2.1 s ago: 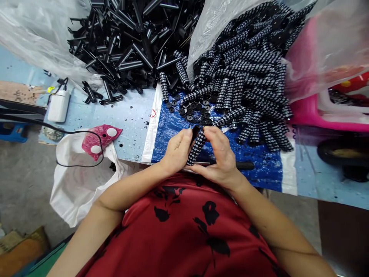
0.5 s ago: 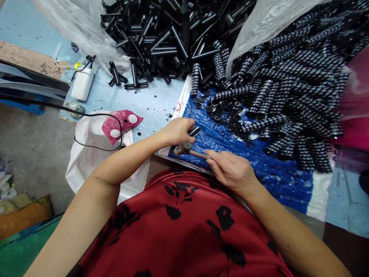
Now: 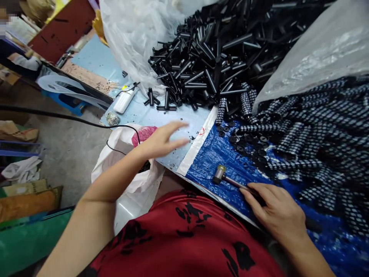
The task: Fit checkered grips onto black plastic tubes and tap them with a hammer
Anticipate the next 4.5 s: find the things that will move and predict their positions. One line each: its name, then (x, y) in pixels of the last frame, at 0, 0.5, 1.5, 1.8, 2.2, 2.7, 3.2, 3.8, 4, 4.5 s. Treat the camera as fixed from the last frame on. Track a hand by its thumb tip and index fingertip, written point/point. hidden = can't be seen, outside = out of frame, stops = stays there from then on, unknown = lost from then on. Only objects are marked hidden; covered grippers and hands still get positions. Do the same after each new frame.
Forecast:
checkered grip: (221, 111) (221, 111) (221, 111) (221, 111) (220, 113) (238, 147) (256, 166) (254, 173) (254, 171) (243, 165)
black plastic tube: hidden hidden hidden hidden hidden (201, 133) (214, 148) (229, 155) (221, 146) (236, 155)
left hand: (183, 136)/(183, 127) (166, 109)/(165, 107) (209, 86)/(205, 83) (207, 96)/(202, 87) (187, 129)/(185, 131) (209, 131)/(199, 133) (227, 142)/(219, 147) (231, 156)/(229, 154) (230, 141)/(222, 141) (261, 168)/(244, 164)
right hand: (242, 190)/(248, 185) (242, 189)/(249, 182) (280, 191)/(263, 185) (241, 150)/(243, 137) (214, 122)/(219, 97) (248, 159)/(237, 129) (269, 148)/(240, 152) (260, 154)/(236, 159) (269, 152)/(240, 157) (233, 184)/(267, 145)

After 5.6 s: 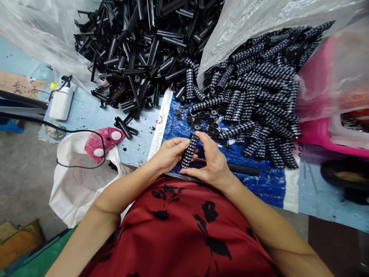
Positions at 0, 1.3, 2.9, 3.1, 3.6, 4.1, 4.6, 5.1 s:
small hammer with black handle: (219, 165) (193, 167) (208, 166) stops
checkered grip: (190, 152) (173, 142) hidden hidden hidden hidden hidden hidden
black plastic tube: (185, 150) (171, 141) hidden hidden hidden hidden hidden hidden
checkered grip: hidden hidden (205, 146) (203, 148) (215, 151) (217, 145) (203, 149) (197, 154)
black plastic tube: hidden hidden (153, 110) (185, 135) (183, 138) (196, 145) (195, 142) (193, 150)
left hand: (193, 142)/(193, 145) (178, 146)/(171, 141) (156, 117)/(154, 120) (195, 139)/(187, 141) (191, 135)/(186, 137) (215, 153)/(204, 148) (197, 139)/(198, 149) (203, 145)/(200, 145)
right hand: (181, 171)/(201, 135) (182, 168)/(181, 162) (201, 150)/(203, 143) (196, 150)/(197, 144) (232, 131)/(207, 137) (236, 128)/(211, 131) (192, 168)/(217, 134) (192, 164)/(209, 140)

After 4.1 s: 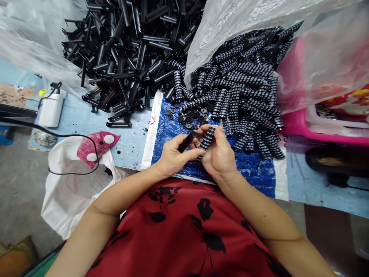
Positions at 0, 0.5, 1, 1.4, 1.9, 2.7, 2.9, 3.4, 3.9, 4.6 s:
small hammer with black handle: (197, 160) (197, 160) (197, 160) (199, 161) (188, 148) (205, 165) stops
checkered grip: (206, 142) (193, 146) (188, 151) (165, 140) (160, 141) (88, 192) hidden hidden hidden hidden
black plastic tube: (187, 142) (186, 140) (184, 148) (163, 138) (157, 139) (86, 191) hidden hidden hidden hidden
checkered grip: (195, 103) (195, 103) (195, 103) (195, 103) (195, 103) (195, 103) (196, 108) (199, 123) (196, 141) (182, 150)
black plastic tube: hidden hidden hidden hidden hidden hidden hidden (123, 124) (162, 135) (176, 141)
left hand: (204, 149)/(195, 145) (186, 136)/(189, 146) (192, 141)/(191, 143) (171, 141)/(167, 138) (167, 147)/(158, 144) (109, 182)/(110, 174) (121, 142)/(123, 141) (129, 129)/(126, 132) (167, 130)/(166, 133) (189, 144)/(183, 149)
right hand: (221, 124)/(200, 129) (185, 166)/(203, 130) (184, 162)/(197, 136) (194, 163)/(196, 153) (189, 153)/(187, 145) (201, 153)/(203, 143) (193, 115)/(192, 112) (193, 115)/(190, 110) (198, 115)/(187, 125) (178, 165)/(188, 128)

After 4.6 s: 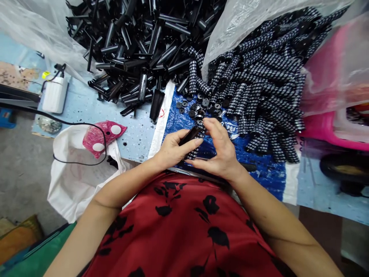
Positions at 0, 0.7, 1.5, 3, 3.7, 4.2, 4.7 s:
checkered grip: (195, 146) (190, 148) (171, 134) hidden hidden hidden hidden
black plastic tube: (189, 136) (187, 133) (169, 133) hidden hidden hidden hidden
checkered grip: (193, 77) (193, 77) (193, 77) (193, 77) (196, 108) (199, 136) (201, 131)
black plastic tube: hidden hidden hidden (155, 104) (149, 122) (171, 132) (193, 132)
left hand: (205, 140)/(195, 145) (188, 126)/(191, 139) (177, 137)/(173, 133) (154, 111)/(150, 113) (153, 118)/(154, 115) (180, 125)/(178, 130) (204, 138)/(201, 132)
right hand: (188, 161)/(206, 123) (184, 162)/(201, 130) (206, 163)/(209, 155) (194, 142)/(194, 137) (187, 93)/(183, 91) (204, 110)/(189, 123) (214, 116)/(197, 115)

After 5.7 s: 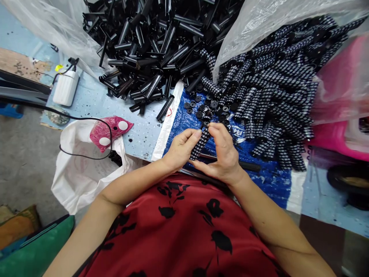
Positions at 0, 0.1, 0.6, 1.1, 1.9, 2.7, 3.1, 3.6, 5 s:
small hammer with black handle: (218, 159) (218, 159) (218, 159) (218, 159) (218, 159) (206, 146) (196, 160) (214, 159) (223, 161)
checkered grip: (200, 144) (200, 143) (192, 147) (197, 146) (199, 150) (176, 138) (176, 136) hidden hidden
black plastic tube: (194, 143) (194, 143) (189, 146) (194, 143) (194, 147) (174, 136) (175, 134) hidden hidden
left hand: (205, 131)/(202, 139) (204, 131)/(200, 139) (205, 139)/(201, 141) (212, 140)/(207, 140) (208, 138)/(202, 137) (180, 145)/(171, 139) (180, 143)/(172, 136) (145, 127)/(142, 126) (195, 137)/(195, 135)
right hand: (192, 158)/(210, 128) (192, 160)/(209, 128) (193, 152)/(194, 136) (200, 150)/(197, 135) (191, 161)/(209, 132) (204, 147)/(203, 144) (188, 162)/(186, 153) (197, 161)/(201, 154) (232, 128)/(204, 132)

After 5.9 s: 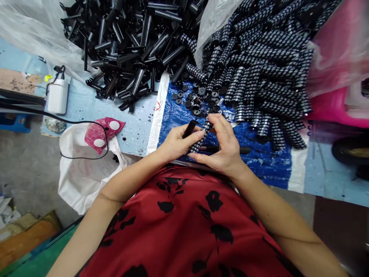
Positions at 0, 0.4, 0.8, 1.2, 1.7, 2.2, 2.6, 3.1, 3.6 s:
small hammer with black handle: (212, 149) (212, 149) (212, 149) (212, 149) (212, 149) (212, 149) (208, 149) (200, 132) (210, 147)
checkered grip: (201, 137) (203, 139) (202, 138) (202, 138) (202, 138) (193, 141) (174, 126) (168, 126) (161, 133)
black plastic tube: (189, 131) (189, 138) (187, 130) (189, 127) (181, 130) (189, 137) (172, 125) (166, 125) (160, 132)
left hand: (209, 132)/(201, 136) (196, 125)/(196, 135) (201, 125)/(196, 131) (206, 124)/(198, 129) (189, 116)/(191, 125) (199, 129)/(199, 127) (179, 130)/(178, 123) (174, 135)/(167, 129) (162, 140)/(155, 137)
right hand: (191, 156)/(211, 118) (194, 153)/(208, 117) (196, 132)/(190, 126) (196, 134)/(190, 126) (190, 155)/(206, 119) (187, 154)/(200, 125) (200, 152)/(203, 141) (196, 138)/(196, 130) (204, 150)/(204, 144)

